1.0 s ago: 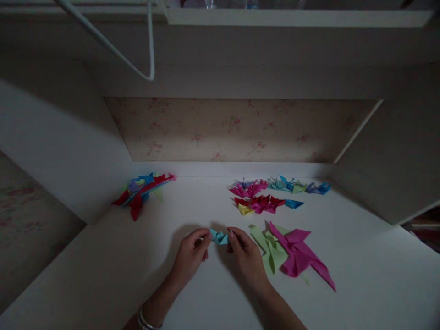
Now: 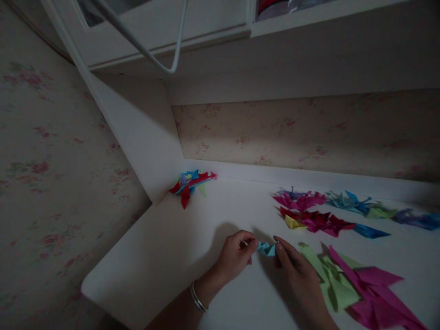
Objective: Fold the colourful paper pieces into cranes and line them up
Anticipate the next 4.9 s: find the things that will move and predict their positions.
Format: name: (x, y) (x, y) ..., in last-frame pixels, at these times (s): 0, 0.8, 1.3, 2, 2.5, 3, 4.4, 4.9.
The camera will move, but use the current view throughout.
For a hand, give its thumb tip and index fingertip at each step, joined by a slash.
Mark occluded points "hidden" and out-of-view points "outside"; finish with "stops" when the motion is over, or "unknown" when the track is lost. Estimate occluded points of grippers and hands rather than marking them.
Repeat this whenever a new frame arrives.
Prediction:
small turquoise origami boat: (266, 249) (266, 245) (267, 245) (301, 235) (375, 242) (361, 233) (350, 233) (350, 233)
small pink origami boat: (214, 175) (214, 175) (214, 175) (214, 175) (214, 175) (214, 175) (214, 176) (223, 187)
left hand: (259, 241)/(258, 243) (254, 235)/(254, 240) (258, 240)/(259, 241) (293, 235)/(294, 237) (366, 240)/(360, 241) (350, 232)/(345, 234) (214, 179)/(213, 179) (223, 178)/(222, 179)
right hand: (278, 246)/(275, 241) (282, 245)/(278, 242) (283, 246)/(277, 243) (275, 287)/(269, 295) (283, 302)/(278, 312) (274, 302)/(268, 308) unknown

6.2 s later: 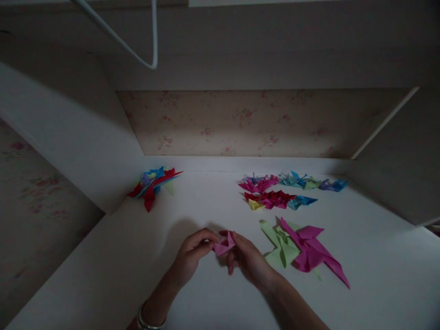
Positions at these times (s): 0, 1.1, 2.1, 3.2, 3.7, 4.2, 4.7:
left hand: (213, 242)/(217, 243) (220, 238)/(222, 238) (219, 235)/(221, 238) stops
right hand: (234, 232)/(220, 236) (238, 238)/(232, 238) stops

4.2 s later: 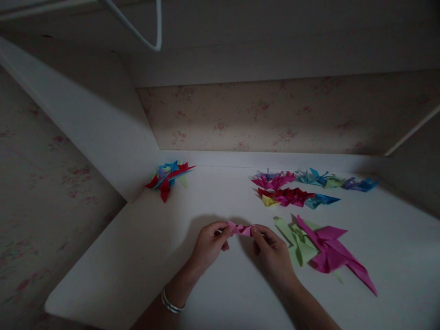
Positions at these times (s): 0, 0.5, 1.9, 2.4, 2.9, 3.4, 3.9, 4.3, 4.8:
small pink origami boat: (240, 229) (239, 229) (262, 215) (345, 207) (332, 206) stops
left hand: (232, 226)/(235, 231) (232, 226)/(233, 230) (230, 224)/(232, 229) (234, 230)/(236, 234) (234, 231)/(236, 236) (234, 232)/(237, 237) (242, 241)/(244, 250) (242, 245)/(245, 254) (240, 245)/(243, 253)
right hand: (254, 228)/(249, 231) (253, 229)/(249, 231) (274, 223)/(270, 221) (358, 212)/(354, 210) (345, 207)/(342, 206) (354, 209)/(352, 204) (266, 234)/(267, 253) (250, 242)/(251, 259) (248, 243)/(248, 259)

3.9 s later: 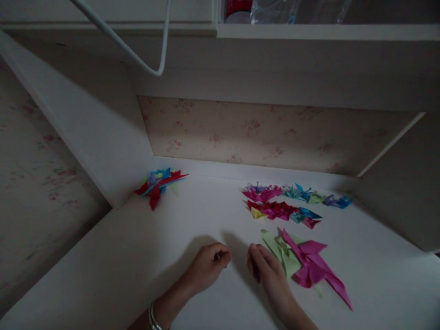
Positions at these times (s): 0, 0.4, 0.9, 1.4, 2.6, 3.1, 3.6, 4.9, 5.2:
red origami crane: (154, 199) (154, 199) (154, 199) (154, 199) (154, 199) (156, 194) (171, 198) (240, 237) (237, 238)
left hand: (230, 253)/(231, 263) (229, 258)/(232, 267) (228, 257)/(231, 266) (228, 257)/(230, 266) (209, 230)/(210, 237) (157, 199)/(155, 192) (168, 197)/(167, 195) (232, 234)/(233, 237) (231, 235)/(232, 237)
right hand: (253, 246)/(253, 266) (238, 254)/(238, 273) (236, 255)/(235, 272) (235, 256)/(234, 271) (235, 256)/(236, 273) (235, 255)/(236, 275) (234, 252)/(233, 265) (246, 233)/(237, 235) (244, 233)/(236, 237)

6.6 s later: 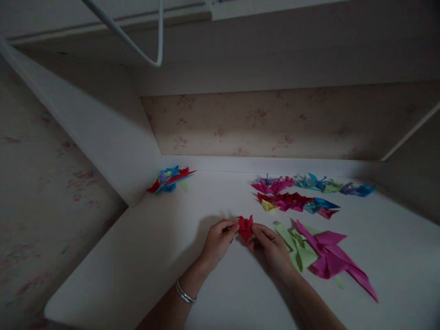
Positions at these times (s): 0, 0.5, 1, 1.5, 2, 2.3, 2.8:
red origami crane: (245, 228) (245, 225) (247, 224) (245, 218) stops
left hand: (239, 225)/(241, 228) (235, 223)/(236, 234) (250, 240)/(255, 251) (244, 232)/(247, 230) (244, 231)/(246, 233) (242, 229)/(244, 226) (237, 227)/(242, 228)
right hand: (253, 227)/(248, 227) (253, 226)/(247, 225) (254, 226)/(249, 223) (252, 228)/(250, 218) (249, 230)/(250, 218) (247, 232)/(247, 219) (245, 234)/(246, 221)

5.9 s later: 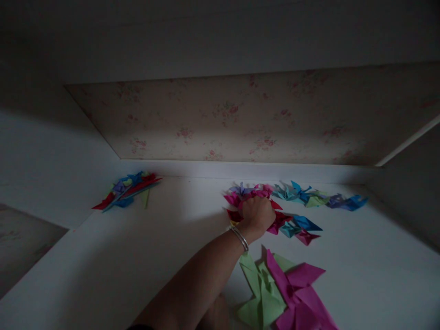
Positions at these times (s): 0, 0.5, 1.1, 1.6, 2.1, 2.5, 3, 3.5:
left hand: (268, 208)/(265, 208) (271, 224)/(264, 230) (188, 263)/(182, 281) (188, 271)/(188, 286) (188, 271)/(187, 287) (188, 271)/(187, 288) (117, 210)/(119, 207) (118, 211)/(122, 209)

